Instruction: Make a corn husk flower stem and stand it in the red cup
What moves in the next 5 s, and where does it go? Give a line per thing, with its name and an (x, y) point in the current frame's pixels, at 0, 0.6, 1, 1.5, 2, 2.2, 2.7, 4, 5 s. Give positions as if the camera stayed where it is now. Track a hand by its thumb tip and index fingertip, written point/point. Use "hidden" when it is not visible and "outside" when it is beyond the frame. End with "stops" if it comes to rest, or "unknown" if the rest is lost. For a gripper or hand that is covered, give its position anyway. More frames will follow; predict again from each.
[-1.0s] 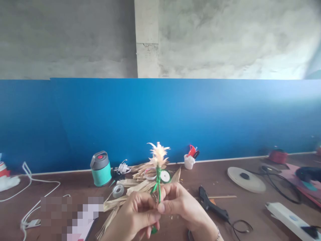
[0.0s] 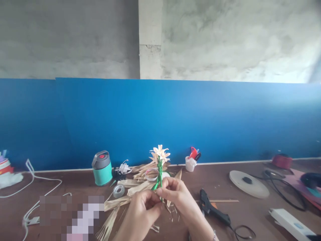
corn husk flower with green ribbon-wrapped stem: (160, 173) (160, 172) (158, 171) (140, 167) (143, 169) (153, 173) (168, 180) (159, 173) (146, 168)
left hand: (163, 204)/(161, 209) (165, 201)/(160, 207) (165, 199)/(158, 205) (153, 182)/(149, 191) (153, 186)/(150, 195) (155, 193)/(154, 201) (160, 207)/(162, 213) (164, 203)/(159, 209) (155, 186)/(155, 194)
right hand: (156, 190)/(164, 193) (159, 187)/(162, 191) (158, 189)/(161, 191) (152, 189)/(151, 196) (152, 189)/(155, 191) (161, 177)/(160, 174) (171, 176)/(173, 182) (170, 174)/(169, 175) (154, 188)/(157, 195)

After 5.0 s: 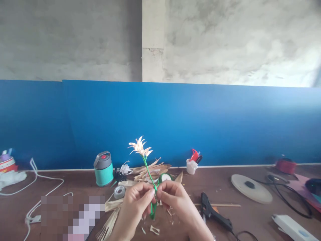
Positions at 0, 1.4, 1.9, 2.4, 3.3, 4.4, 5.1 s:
corn husk flower with green ribbon-wrapped stem: (147, 169) (158, 172) (160, 177) stops
left hand: (157, 188)/(156, 195) (165, 198)/(160, 208) (166, 218)/(162, 219) (164, 208)/(162, 214) (164, 202)/(160, 215) (163, 212)/(163, 214) (162, 214)/(162, 212)
right hand: (155, 189)/(158, 196) (160, 191)/(162, 195) (166, 205)/(167, 211) (161, 198)/(166, 201) (162, 196)/(164, 201) (165, 202)/(167, 206) (167, 199)/(168, 202)

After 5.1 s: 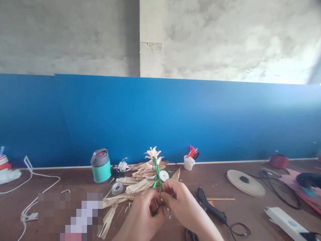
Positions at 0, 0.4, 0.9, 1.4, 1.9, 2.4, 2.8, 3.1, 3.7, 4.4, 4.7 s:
corn husk flower with green ribbon-wrapped stem: (157, 171) (155, 171) (153, 172) (152, 174) (151, 175) (151, 173) (152, 176) (155, 175) (153, 172) (157, 172) (159, 174)
left hand: (159, 209)/(159, 208) (165, 206)/(160, 206) (164, 202)/(162, 206) (164, 203)/(160, 206) (167, 204)/(161, 207) (161, 198)/(157, 205) (165, 208)/(163, 210) (164, 207)/(162, 210) (164, 203)/(161, 207) (164, 200)/(160, 207) (160, 208)/(159, 210)
right hand: (164, 195)/(165, 198) (165, 193)/(166, 196) (165, 197)/(164, 199) (164, 198)/(165, 200) (164, 199)/(164, 199) (162, 195)/(162, 195) (161, 201)/(161, 200) (162, 199)/(163, 201) (158, 194)/(162, 198) (157, 191)/(162, 196) (156, 198)/(163, 203)

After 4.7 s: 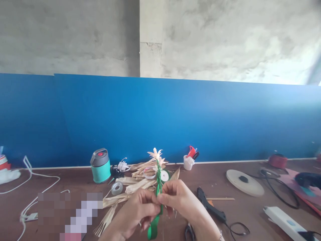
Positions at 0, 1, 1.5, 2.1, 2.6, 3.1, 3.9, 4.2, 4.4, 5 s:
left hand: (160, 208)/(159, 210) (164, 209)/(157, 211) (159, 202)/(155, 201) (162, 212)/(156, 213) (158, 201)/(155, 208) (161, 201)/(155, 209) (160, 211)/(156, 214) (160, 204)/(154, 209) (162, 205)/(153, 211) (163, 201)/(153, 209)
right hand: (156, 198)/(163, 202) (155, 200)/(165, 203) (161, 199)/(154, 196) (160, 205)/(162, 206) (155, 194)/(161, 197) (154, 196)/(161, 198) (161, 205)/(162, 207) (158, 197)/(162, 200) (158, 199)/(164, 201) (155, 198)/(161, 199)

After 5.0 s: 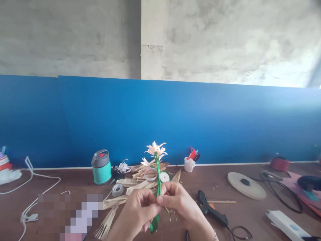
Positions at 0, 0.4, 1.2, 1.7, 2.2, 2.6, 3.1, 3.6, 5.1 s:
corn husk flower with green ribbon-wrapped stem: (159, 172) (161, 173) (155, 170) (156, 169) (163, 174) (163, 175) (156, 173) (157, 171) (139, 169)
left hand: (164, 203)/(154, 211) (162, 208)/(155, 208) (160, 201)/(156, 207) (162, 199)/(157, 208) (163, 214)/(157, 213) (164, 215)/(159, 216) (161, 206)/(158, 212) (160, 203)/(154, 206) (154, 186)/(154, 191)
right hand: (156, 199)/(162, 201) (161, 200)/(157, 201) (155, 191)/(162, 198) (154, 192)/(160, 197) (163, 205)/(160, 209) (165, 207)/(160, 212) (157, 200)/(161, 205) (157, 198)/(161, 205) (154, 189)/(157, 195)

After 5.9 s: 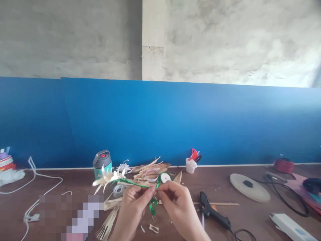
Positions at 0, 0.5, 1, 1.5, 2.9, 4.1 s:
corn husk flower with green ribbon-wrapped stem: (130, 183) (139, 180) (151, 177) (155, 178) (159, 178) (146, 172)
left hand: (156, 186)/(156, 194) (164, 199)/(163, 202) (160, 204)/(158, 211) (163, 213)/(157, 217) (162, 221)/(156, 222) (155, 193)/(151, 202)
right hand: (157, 190)/(156, 197) (156, 191)/(151, 188) (160, 199)/(161, 204) (153, 204)/(162, 205) (161, 210)/(164, 213) (153, 204)/(155, 208)

